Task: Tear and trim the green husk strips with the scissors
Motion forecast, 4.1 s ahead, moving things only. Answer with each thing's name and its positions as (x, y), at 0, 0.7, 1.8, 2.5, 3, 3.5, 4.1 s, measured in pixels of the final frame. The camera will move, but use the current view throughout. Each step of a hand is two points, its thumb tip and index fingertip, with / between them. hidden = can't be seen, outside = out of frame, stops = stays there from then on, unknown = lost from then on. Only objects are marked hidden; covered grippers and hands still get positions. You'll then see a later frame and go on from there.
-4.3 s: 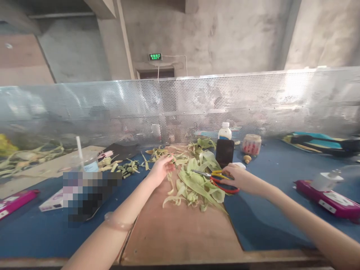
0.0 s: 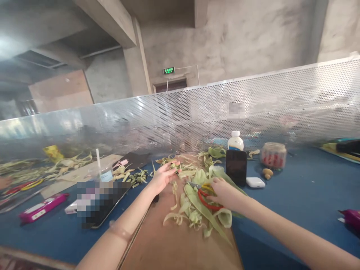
scissors with red and yellow handles: (201, 191) (202, 173) (191, 179) (196, 193) (199, 197) (197, 197) (190, 200)
small tied bundle of green husk strips: (174, 167) (166, 163) (157, 162) (158, 185) (161, 191) stops
left hand: (175, 170)/(176, 162) (167, 167)/(165, 157) (156, 165)/(155, 163) (153, 189)/(155, 182) (154, 196)/(160, 192) (153, 198)/(160, 195) (156, 197)/(158, 186)
right hand: (207, 195)/(211, 192) (203, 178)/(207, 176) (188, 186)/(192, 186) (192, 207)/(192, 184) (192, 203)/(194, 186) (190, 204)/(193, 188) (191, 203)/(193, 197)

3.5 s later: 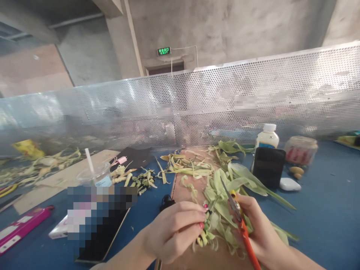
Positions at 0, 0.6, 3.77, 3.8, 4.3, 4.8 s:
scissors with red and yellow handles: (238, 215) (219, 212) (228, 228) (228, 228) (224, 220) (229, 205)
small tied bundle of green husk strips: (206, 227) (202, 221) (178, 179) stops
left hand: (192, 235)/(212, 238) (189, 224)/(199, 215) (182, 186)/(178, 177) (182, 185)/(178, 177) (182, 182)/(179, 177) (179, 181)/(176, 180)
right hand: (232, 226)/(232, 203) (224, 218)/(224, 208) unknown

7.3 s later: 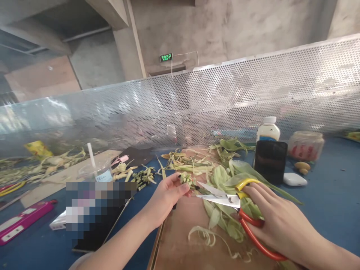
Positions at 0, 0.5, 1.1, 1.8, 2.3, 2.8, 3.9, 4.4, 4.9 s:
scissors with red and yellow handles: (241, 205) (241, 207) (241, 211) (221, 231) outside outside (165, 260) (198, 199) (233, 176)
small tied bundle of green husk strips: (187, 180) (187, 181) (185, 182) (164, 198) (92, 259) hidden (119, 238) (150, 193) (181, 169)
left hand: (188, 186)/(190, 182) (188, 187)/(191, 182) (188, 188)/(189, 186) (161, 204)/(167, 198) outside/(100, 250) unknown
right hand: (241, 214)/(242, 195) (247, 214)/(244, 198) (250, 219)/(248, 209) (231, 228)/(238, 228) outside/(183, 268) outside/(162, 269) outside/(177, 249) (198, 211)/(203, 199) (234, 183)/(236, 174)

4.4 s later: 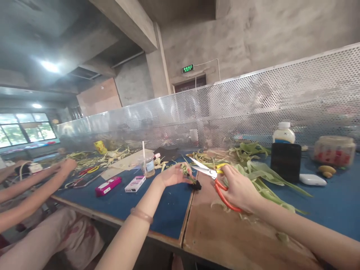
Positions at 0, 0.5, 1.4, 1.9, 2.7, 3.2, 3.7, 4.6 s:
scissors with red and yellow handles: (217, 176) (247, 168) (241, 175) stops
small tied bundle of green husk strips: (186, 170) (205, 159) (206, 160) stops
left hand: (183, 173)/(187, 170) (205, 162)/(205, 160) (207, 164)/(208, 160) (209, 165)/(209, 160) (209, 164)/(210, 160) (210, 164)/(213, 159) stops
right hand: (217, 183)/(221, 177) (247, 173)/(250, 167) (243, 182)/(244, 174) (243, 180)/(245, 173) (242, 181)/(244, 172) (242, 180)/(245, 172) (242, 180)/(245, 173) (243, 180)/(247, 176)

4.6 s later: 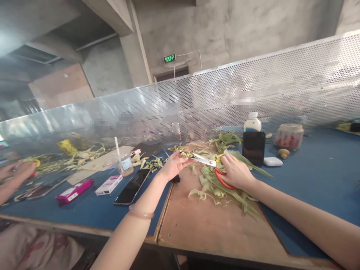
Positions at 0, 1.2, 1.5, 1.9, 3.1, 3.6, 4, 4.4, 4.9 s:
scissors with red and yellow handles: (216, 164) (216, 166) (216, 167) (216, 169) (215, 182) (216, 169) stops
small tied bundle of green husk strips: (185, 154) (186, 158) (185, 160) (184, 162) (186, 164) (186, 161) stops
left hand: (187, 160)/(189, 153) (188, 163)/(188, 156) (188, 166)/(187, 159) (186, 169)/(186, 162) (185, 170)/(189, 164) (185, 164)/(187, 161) stops
right hand: (217, 170)/(221, 166) (217, 172)/(221, 167) (218, 172)/(221, 168) (219, 174)/(221, 170) (216, 184)/(218, 173) (218, 174)/(217, 164) stops

